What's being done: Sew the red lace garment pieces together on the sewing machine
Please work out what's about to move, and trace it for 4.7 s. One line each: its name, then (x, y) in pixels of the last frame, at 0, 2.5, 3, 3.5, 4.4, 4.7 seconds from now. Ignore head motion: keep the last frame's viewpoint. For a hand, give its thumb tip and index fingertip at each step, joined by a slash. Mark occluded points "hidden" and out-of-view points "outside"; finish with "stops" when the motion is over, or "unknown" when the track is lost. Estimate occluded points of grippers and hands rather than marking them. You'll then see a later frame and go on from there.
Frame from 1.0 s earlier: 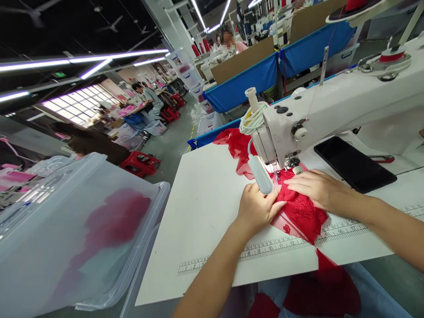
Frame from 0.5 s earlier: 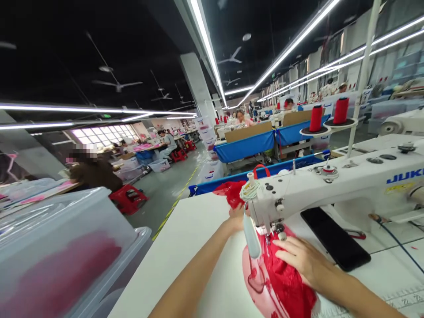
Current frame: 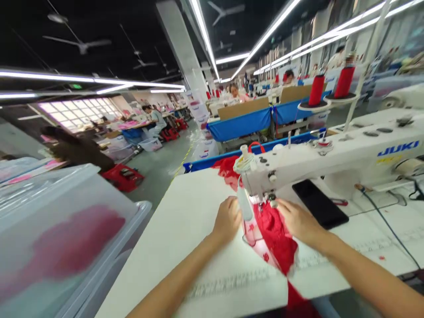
red lace garment piece: (273, 235) hidden hidden (275, 222) (272, 227) (269, 227)
chain of red fabric pieces: (299, 305) outside hidden outside outside outside

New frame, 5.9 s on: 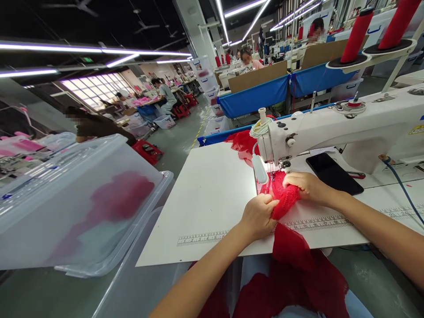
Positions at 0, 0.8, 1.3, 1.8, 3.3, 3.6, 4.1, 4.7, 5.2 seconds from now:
red lace garment piece: (281, 193) (280, 197) (282, 179) (283, 178) (284, 204) stops
left hand: (276, 210)/(273, 216) (270, 193)/(274, 191) unknown
right hand: (287, 189)/(285, 192) (287, 187)/(286, 189) (287, 173)/(289, 177) (288, 171)/(287, 173) (288, 186)/(283, 192) (288, 185)/(287, 194) (289, 185)/(285, 193) (290, 182)/(290, 193) (291, 181)/(290, 192)

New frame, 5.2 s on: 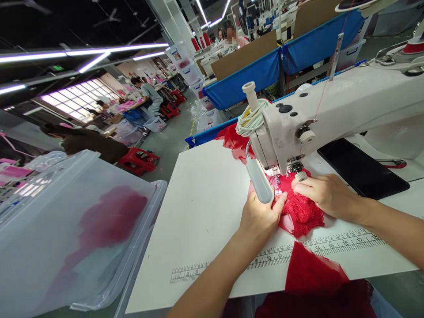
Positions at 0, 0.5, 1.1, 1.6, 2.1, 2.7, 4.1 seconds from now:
red lace garment piece: (299, 208) (297, 205) (302, 205) (294, 198) (293, 188) (293, 183) (299, 200)
left hand: (271, 201)/(281, 193) (269, 200)/(280, 191) (276, 205)/(282, 208) (279, 196)/(281, 202) unknown
right hand: (306, 185)/(306, 198) (304, 185)/(307, 197) (301, 188)/(306, 201) (301, 189)/(304, 195) (295, 192)/(299, 194) (298, 179)/(300, 177) (304, 191)/(307, 203)

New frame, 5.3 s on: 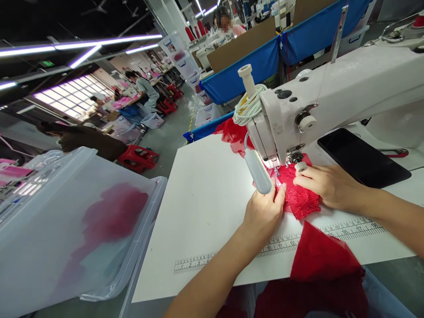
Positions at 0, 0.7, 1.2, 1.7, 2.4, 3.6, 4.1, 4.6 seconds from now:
red lace garment piece: (298, 193) (296, 191) (296, 190) (292, 180) (285, 178) (284, 181) (291, 186) (294, 188)
left hand: (270, 197)/(282, 184) (270, 197)/(281, 183) (277, 194)/(282, 188) (281, 181)/(280, 191) (284, 188)/(272, 197) (281, 189)/(273, 193) (273, 189)/(279, 188) (283, 205)/(285, 188)
right hand: (309, 180)/(307, 191) (312, 180)/(304, 188) (306, 182)/(290, 180) (289, 189)/(295, 185) (296, 182)/(291, 183) (300, 175)/(305, 184) (309, 185)/(300, 192) (319, 188)/(309, 195)

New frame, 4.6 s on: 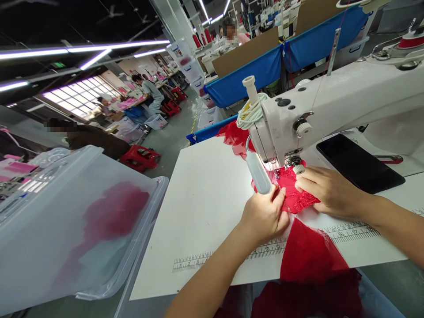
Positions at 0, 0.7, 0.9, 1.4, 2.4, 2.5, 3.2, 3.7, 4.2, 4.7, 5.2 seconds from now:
red lace garment piece: (293, 191) (293, 193) (293, 192) (291, 190) (288, 186) (289, 186) (287, 180) (283, 176) (286, 176) stops
left hand: (282, 206)/(284, 191) (298, 219)/(284, 191) (299, 222)/(284, 191) (298, 219)/(282, 187) (297, 216)/(282, 185) (297, 212)/(283, 185) (274, 180)/(278, 186) (283, 191)/(284, 193) (283, 192)/(285, 198) (282, 186)/(278, 201) (270, 186)/(284, 191)
right hand: (317, 191)/(307, 197) (311, 192)/(305, 198) (312, 191)/(306, 198) (311, 189)/(305, 195) (310, 183)/(305, 189) (309, 185)/(302, 187) (296, 183)/(291, 182) (292, 185)/(291, 190) (289, 189)/(294, 197) (300, 186)/(291, 188) (293, 183)/(289, 186)

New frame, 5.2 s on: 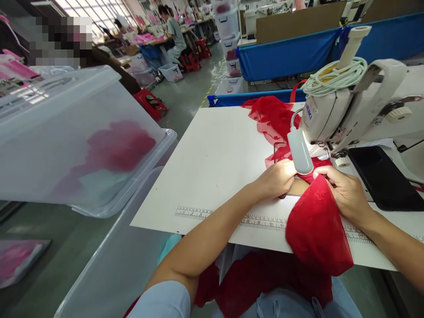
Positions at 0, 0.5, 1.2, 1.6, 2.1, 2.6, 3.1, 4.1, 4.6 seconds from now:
red lace garment piece: (314, 170) (314, 174) (311, 176) (308, 175) (307, 175) (305, 173) (305, 171) (304, 168) (303, 168)
chain of red fabric pieces: (298, 267) (298, 267) (298, 267) (298, 267) (298, 267) (298, 267) (298, 267) (306, 245) (306, 246)
left hand: (292, 172)/(304, 181) (305, 183)/(298, 187) (318, 215)/(305, 190) (316, 215)/(305, 188) (312, 208)/(302, 181) (308, 205)/(300, 176) (313, 209)/(302, 177) (318, 210)/(304, 173) (318, 212)/(303, 175)
right hand: (319, 177)/(312, 178) (315, 186)/(309, 183) (330, 185)/(323, 194) (329, 183)/(322, 193) (321, 178)/(321, 189) (327, 177)/(314, 182) (325, 176)/(311, 180) (321, 181)/(304, 179) (319, 184)/(302, 180)

